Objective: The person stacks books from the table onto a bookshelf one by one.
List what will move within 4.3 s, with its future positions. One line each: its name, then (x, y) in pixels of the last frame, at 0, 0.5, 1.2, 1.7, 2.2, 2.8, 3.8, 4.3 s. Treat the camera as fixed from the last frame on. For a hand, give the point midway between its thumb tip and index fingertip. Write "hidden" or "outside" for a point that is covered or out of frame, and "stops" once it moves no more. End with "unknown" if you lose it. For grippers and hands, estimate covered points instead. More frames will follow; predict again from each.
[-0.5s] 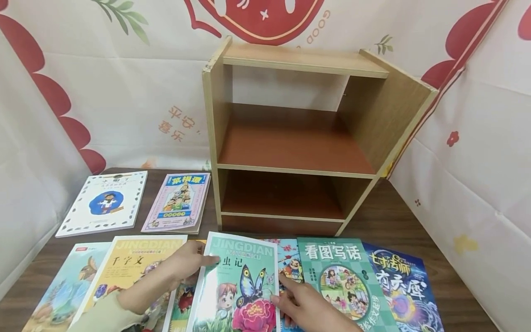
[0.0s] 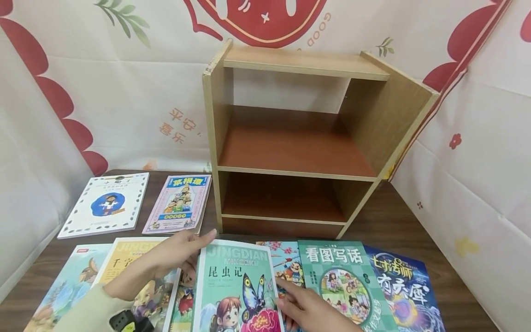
light green book with butterfly cover (昆虫记): (239, 300) (239, 310) (242, 296) (245, 279) (255, 263) (276, 242) (297, 199) (300, 191)
left hand: (224, 247) (231, 270) (213, 257) (200, 246) (196, 240) (208, 223) (236, 197) (242, 188)
right hand: (283, 289) (279, 292) (296, 289) (323, 272) (349, 255) (355, 264) (381, 205) (386, 200)

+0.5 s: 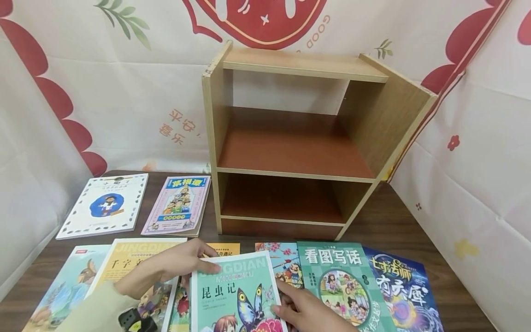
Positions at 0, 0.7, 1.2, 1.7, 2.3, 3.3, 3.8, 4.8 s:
light green book with butterfly cover (昆虫记): (238, 312) (241, 297) (244, 280) (254, 264) (275, 243) (296, 200) (299, 192) (296, 176)
left hand: (230, 271) (212, 258) (199, 247) (195, 241) (207, 224) (235, 198) (241, 189) (251, 184)
right hand: (278, 294) (295, 290) (322, 274) (348, 256) (354, 265) (380, 207) (385, 201) (368, 198)

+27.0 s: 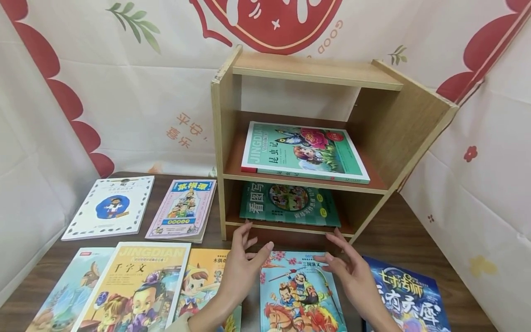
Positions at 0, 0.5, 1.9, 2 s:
left hand: (269, 230) (267, 228) (202, 254) (201, 258)
right hand: (334, 242) (336, 241) (255, 276) (253, 279)

